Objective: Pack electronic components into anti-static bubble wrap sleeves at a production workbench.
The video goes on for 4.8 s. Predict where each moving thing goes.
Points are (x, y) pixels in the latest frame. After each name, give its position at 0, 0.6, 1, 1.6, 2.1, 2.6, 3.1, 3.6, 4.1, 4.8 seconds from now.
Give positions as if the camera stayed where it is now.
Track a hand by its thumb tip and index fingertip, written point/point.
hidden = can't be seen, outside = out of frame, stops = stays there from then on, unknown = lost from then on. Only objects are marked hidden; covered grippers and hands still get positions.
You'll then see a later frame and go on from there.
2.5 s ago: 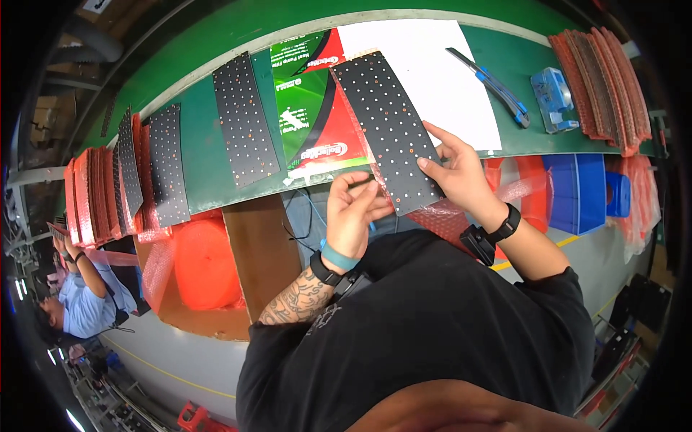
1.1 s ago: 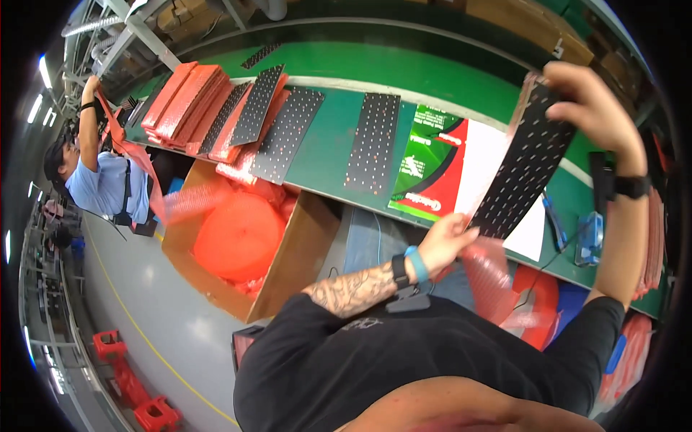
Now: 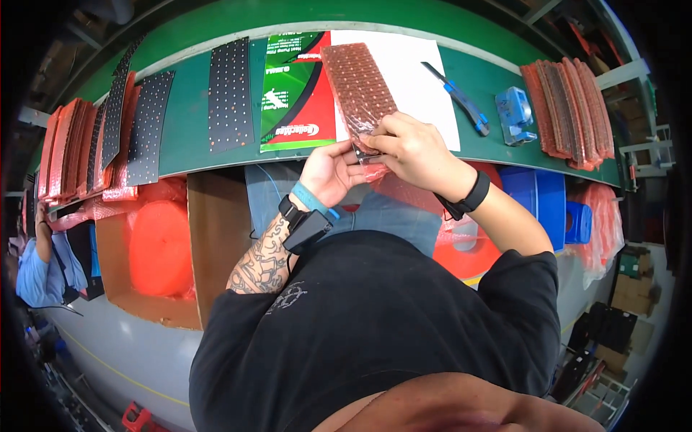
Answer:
stack of boards in pink bubble wrap: (361, 95) (357, 100) (356, 100) (359, 102) (347, 102) (345, 107) (338, 105) (330, 109) (328, 111) (324, 115)
left hand: (346, 135)/(371, 135) (357, 155)/(371, 154) (355, 150)/(368, 154) (360, 156)/(372, 151) (355, 157)/(364, 144) (355, 163)/(351, 135) (349, 160)/(350, 134) (337, 156)/(348, 138) (333, 156)/(345, 141) (340, 168)/(348, 157)
right hand: (386, 151)/(371, 135) (382, 169)/(372, 154) (386, 163)/(377, 155) (393, 150)/(388, 120) (383, 155)/(385, 120) (384, 162)/(382, 131) (381, 156)/(376, 137) (384, 140)/(375, 144) (368, 151)/(365, 153) (307, 108)/(321, 106)

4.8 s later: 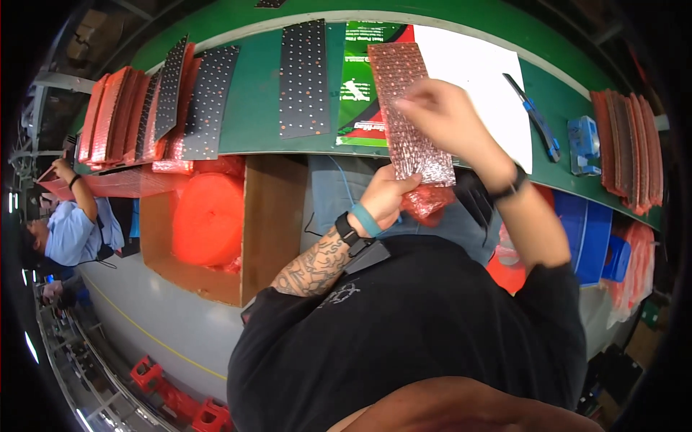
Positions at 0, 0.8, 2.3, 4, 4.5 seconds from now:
stack of boards in pink bubble wrap: (409, 117) (403, 120) (401, 122) (510, 59) outside
black LED circuit board: (304, 78) (398, 52) (410, 115) (529, 65) hidden
left hand: (419, 174)/(428, 164) (408, 168)/(418, 157) (394, 178)/(412, 168) (452, 102)/(466, 86) (538, 8)/outside
right hand: (396, 108)/(409, 107) (404, 50)/(414, 30) (430, 116)/(441, 91) unknown

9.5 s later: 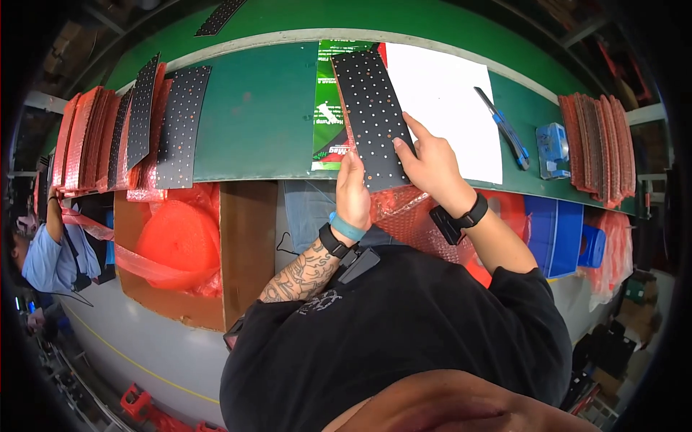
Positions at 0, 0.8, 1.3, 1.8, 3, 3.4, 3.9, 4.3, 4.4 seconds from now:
stack of boards in pink bubble wrap: (362, 121) (424, 96) (575, 93) (423, 90) (398, 115) (377, 119) (370, 117) (367, 128) (363, 131)
black LED circuit board: (373, 119) (434, 100) hidden hidden hidden hidden hidden hidden hidden
black LED circuit board: (220, 16) (220, 16) (220, 16) (220, 16) (220, 16) outside outside (411, 109) (403, 122)
left hand: (352, 153)/(367, 141) (395, 152)/(387, 118) (469, 48)/(474, 40) (415, 108)/(435, 101) (390, 167)/(395, 153) (358, 175)/(364, 163) (353, 174)/(360, 158) (351, 166)/(360, 152) (352, 167)/(362, 153)
right hand: (399, 142)/(408, 114) (451, 5)/outside (632, 178)/(650, 181) (450, 126)/(440, 118) (420, 148)/(423, 132) outside/(340, 3) outside (436, 105)/(431, 89) (423, 116)/(422, 97)

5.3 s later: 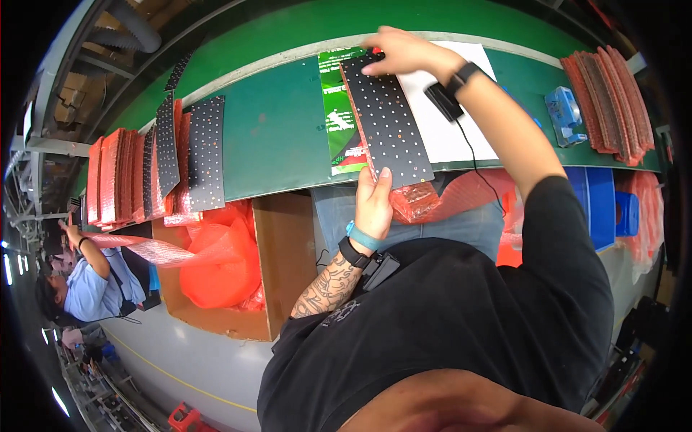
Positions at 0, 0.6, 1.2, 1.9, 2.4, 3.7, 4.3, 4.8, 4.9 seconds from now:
stack of boards in pink bubble wrap: (378, 124) (394, 96) (390, 107) (442, 12) (458, 14) (651, 166) (421, 118) (411, 124) (411, 126)
black LED circuit board: (386, 121) (380, 106) (384, 115) (464, 33) (483, 47) hidden hidden hidden hidden
left hand: (385, 170)/(388, 158) (366, 177)/(358, 167) (352, 184)/(350, 169) (413, 83)/(412, 76) (415, 88)/(419, 82) (625, 198)/(662, 162) (445, 149)/(455, 118) (429, 189)/(443, 161) (421, 186)/(438, 160)
right hand: (370, 69)/(368, 46) (424, 58)/(414, 37) (416, 86)/(405, 68) unknown

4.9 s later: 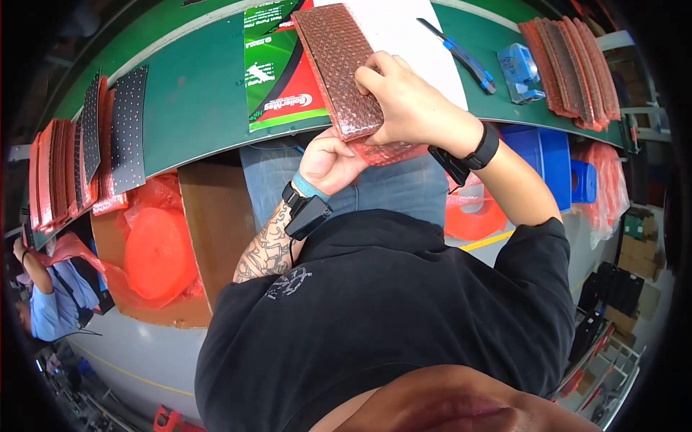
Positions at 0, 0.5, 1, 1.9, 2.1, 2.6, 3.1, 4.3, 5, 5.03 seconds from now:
stack of boards in pink bubble wrap: (341, 69) (345, 70) (345, 68) (327, 52) (325, 55) (325, 55) (324, 58) (326, 66) (335, 63) (339, 52)
black LED circuit board: outside outside outside outside outside outside outside (286, 56) (282, 55) (272, 46)
left hand: (353, 135)/(374, 107) (336, 122)/(359, 103) (333, 118)/(361, 109) (314, 109)/(336, 110) (297, 115)/(316, 117) (303, 121)/(322, 128) (318, 116)/(344, 123) (334, 132)/(350, 124) (344, 137)/(353, 126) (347, 136)/(354, 124)
right hand: (372, 133)/(363, 81) (376, 132)/(379, 84) (381, 128)/(380, 83) outside outside outside (392, 22)/(389, 18) (308, 16)/outside (316, 8)/outside outside

